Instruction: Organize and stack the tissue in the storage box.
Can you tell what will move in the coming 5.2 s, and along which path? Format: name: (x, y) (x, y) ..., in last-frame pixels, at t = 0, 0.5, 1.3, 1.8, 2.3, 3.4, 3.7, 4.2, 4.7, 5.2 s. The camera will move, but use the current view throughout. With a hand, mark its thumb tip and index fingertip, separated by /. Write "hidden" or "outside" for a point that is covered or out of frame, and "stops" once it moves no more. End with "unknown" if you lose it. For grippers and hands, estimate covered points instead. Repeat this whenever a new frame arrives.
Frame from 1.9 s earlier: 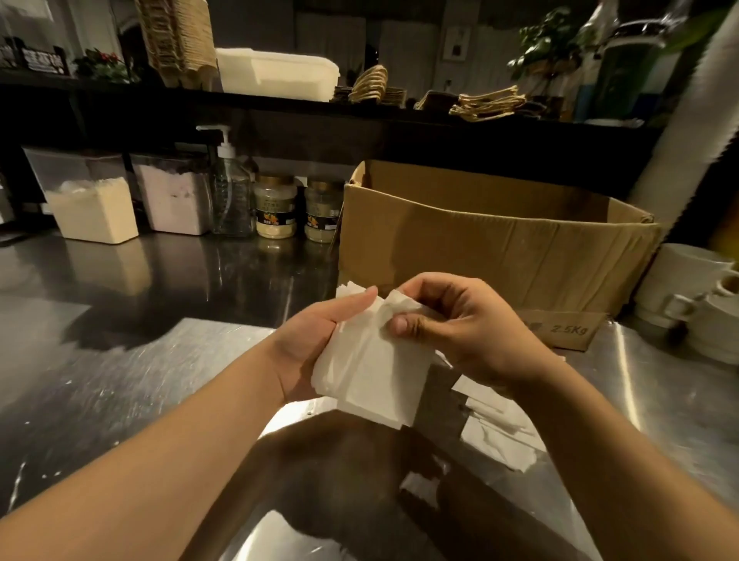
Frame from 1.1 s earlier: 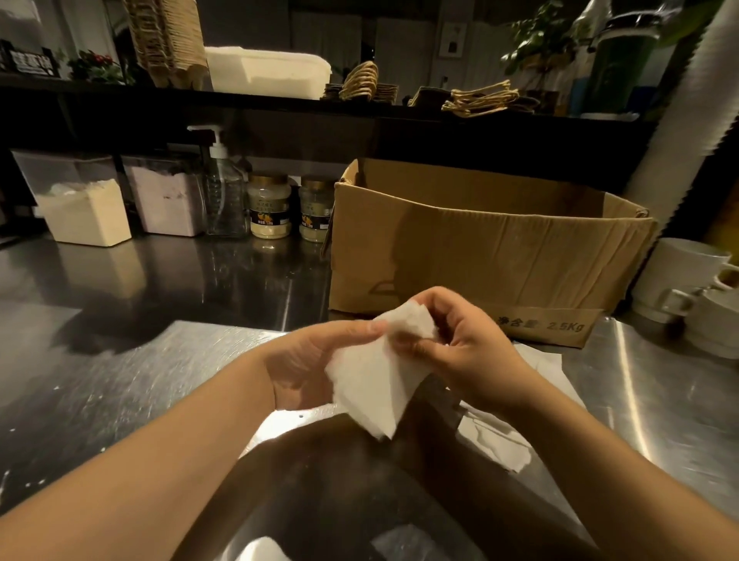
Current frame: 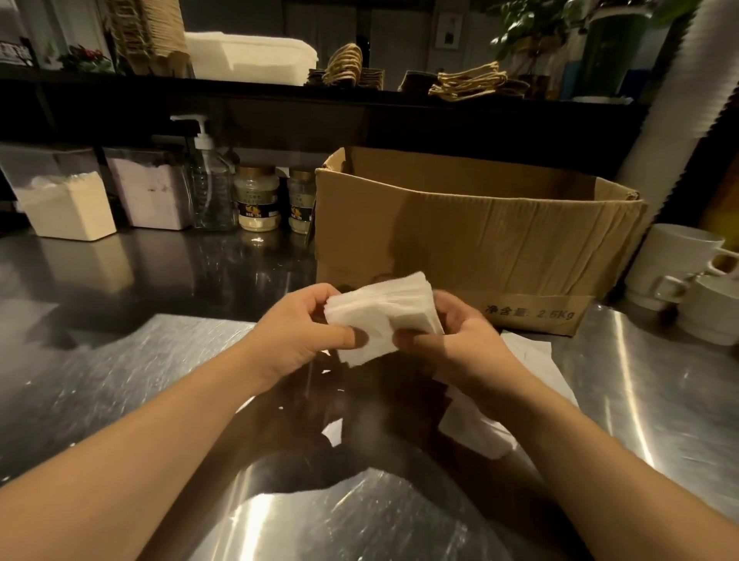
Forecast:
thick stack of white tissues: (381, 316) (362, 341) (364, 343) (364, 342) (364, 344) (363, 341) (371, 353) (373, 352) (389, 323) (377, 346)
left hand: (371, 351)/(355, 316) (365, 357)/(361, 305) (362, 364)/(362, 296) (367, 362)/(360, 290) (347, 349)/(354, 293) (347, 362)/(361, 283) (370, 374)/(367, 300) (368, 372)/(370, 333) (389, 356)/(375, 302) (379, 368)/(365, 313)
right hand: (390, 343)/(395, 304) (394, 346)/(411, 336) (397, 338)/(409, 344) (402, 334)/(413, 335) (412, 363)/(406, 357) (379, 349)/(401, 291) (383, 361)/(383, 330) (375, 363)/(377, 326) (368, 336)/(380, 293) (394, 354)/(395, 324)

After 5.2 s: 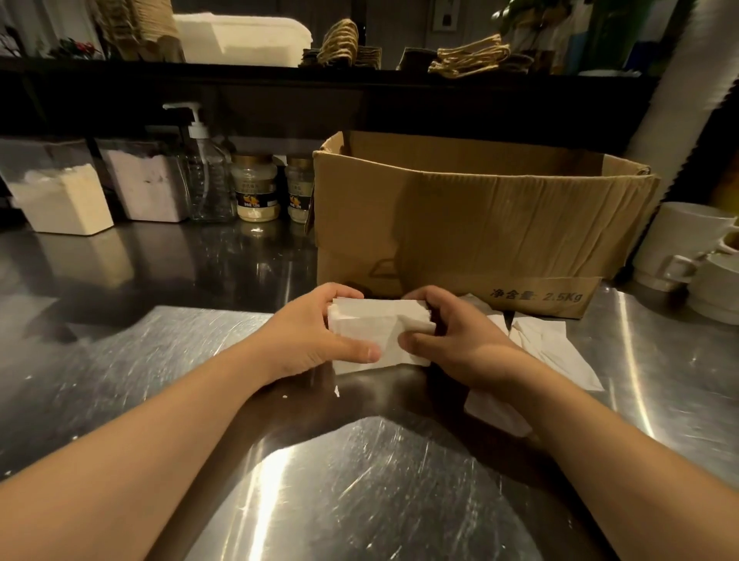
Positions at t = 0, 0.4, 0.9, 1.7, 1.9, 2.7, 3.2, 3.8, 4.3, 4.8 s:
thick stack of white tissues: (380, 333) (382, 342) (385, 339) (311, 204) (267, 94) outside (291, 35) (292, 49) (294, 36) (285, 31)
left hand: (382, 355)/(367, 300) (378, 362)/(380, 332) (376, 350)/(379, 326) (297, 223)/(300, 208) (253, 91)/(258, 98) outside (278, 13)/(268, 25) (281, 17)/(280, 22) (283, 2)/(287, 16) outside
right hand: (397, 341)/(397, 310) (378, 359)/(384, 309) (396, 367)/(398, 338) (294, 141)/(296, 117) outside outside (281, 1)/(289, 12) (290, 22)/(288, 31) (295, 10)/(291, 11) outside

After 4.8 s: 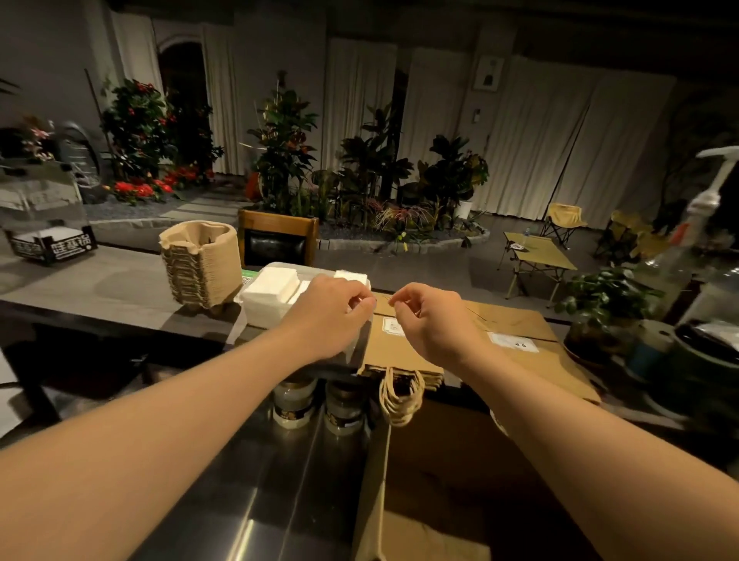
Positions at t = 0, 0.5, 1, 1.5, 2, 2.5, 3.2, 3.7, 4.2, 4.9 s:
left hand: (372, 295)/(375, 299) (474, 546)/outside outside outside outside outside outside outside outside outside
right hand: (396, 300)/(391, 297) (509, 550)/(500, 559) outside outside outside outside outside outside outside outside

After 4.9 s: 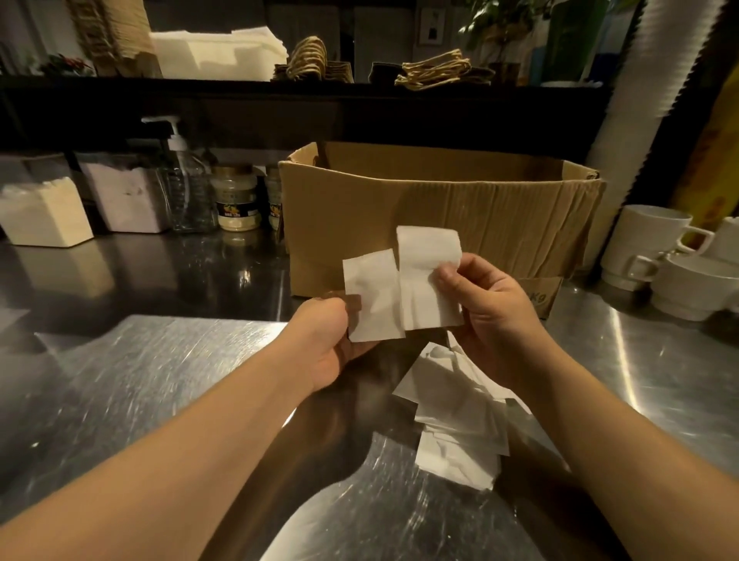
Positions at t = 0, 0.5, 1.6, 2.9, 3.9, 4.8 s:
folded white tissue: (430, 278) (408, 302) (394, 317) (403, 344) (368, 321) hidden
folded white tissue: (373, 296) (379, 304) hidden hidden (370, 368) hidden
creased white tissue: (483, 372) hidden hidden hidden (489, 348) (407, 340)
left hand: (362, 299)/(367, 293) (397, 287)/(399, 286) (367, 276)/(404, 283) (430, 339)/(436, 328) (356, 278)/(403, 300) (373, 267)/(421, 302)
right hand: (439, 272)/(433, 267) (412, 291)/(416, 290) (408, 292)/(420, 268) (410, 302)/(398, 284) (483, 331)/(480, 323) (405, 301)/(410, 298)

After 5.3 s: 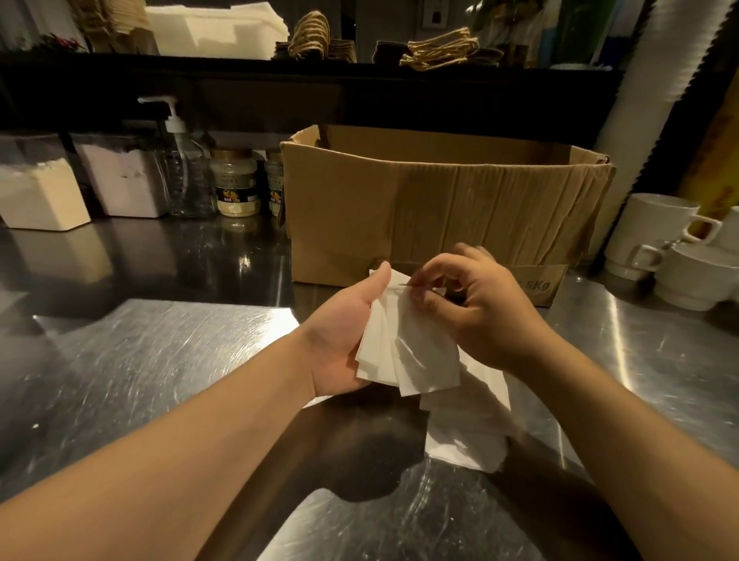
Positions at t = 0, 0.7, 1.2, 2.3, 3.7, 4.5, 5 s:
creased white tissue: (418, 338) (388, 333) (377, 335) (364, 318) hidden hidden hidden
folded white tissue: (446, 366) (446, 366) (446, 366) (428, 342) (376, 325) stops
long white tissue: (465, 393) (465, 393) (465, 393) (465, 393) (459, 391) (455, 376) (442, 376)
left hand: (384, 266)/(425, 293) (406, 305)/(435, 298) (375, 272)/(420, 301) (368, 260)/(398, 289) (391, 274)/(414, 300) (386, 282)/(404, 296) (390, 274)/(412, 295)
right hand: (409, 290)/(409, 292) (379, 362)/(381, 251) (426, 280)/(424, 254) (443, 295)/(434, 298) (459, 430)/(438, 388) (436, 363)/(425, 359) (464, 302)/(447, 300)

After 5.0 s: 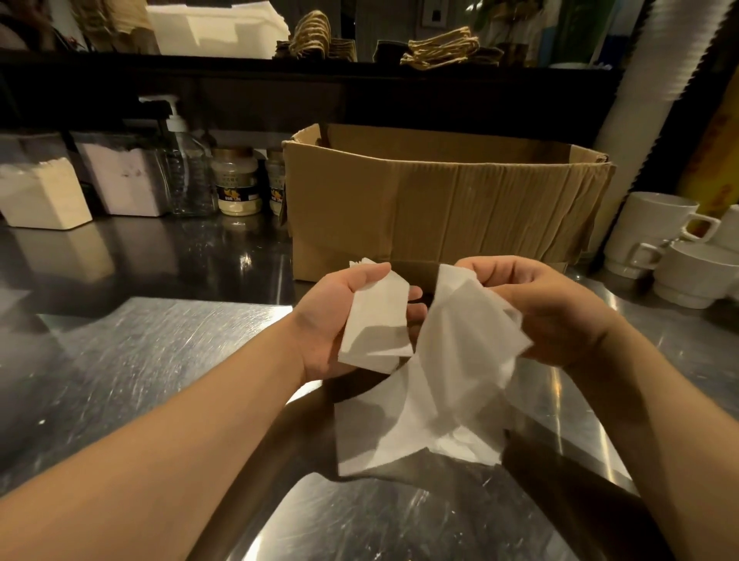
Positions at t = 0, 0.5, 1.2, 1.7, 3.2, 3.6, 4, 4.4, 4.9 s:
long white tissue: (445, 370) (397, 380) (364, 338) (396, 311) (390, 339) (387, 339) (391, 337) (430, 282) (394, 334)
left hand: (391, 271)/(414, 293) (403, 271)/(439, 302) (342, 250)/(373, 266) (385, 271)/(421, 287) (413, 325)/(433, 311) (408, 336)/(423, 308) (414, 336)/(431, 320) (398, 263)/(428, 287) (398, 259)/(440, 295)
right hand: (465, 299)/(449, 297) (421, 303)/(407, 297) (385, 358)/(366, 263) (391, 279)/(398, 283) (408, 285)/(406, 271) (408, 293)/(403, 283) (410, 282)/(410, 265) (451, 252)/(451, 249) (406, 289)/(407, 283)

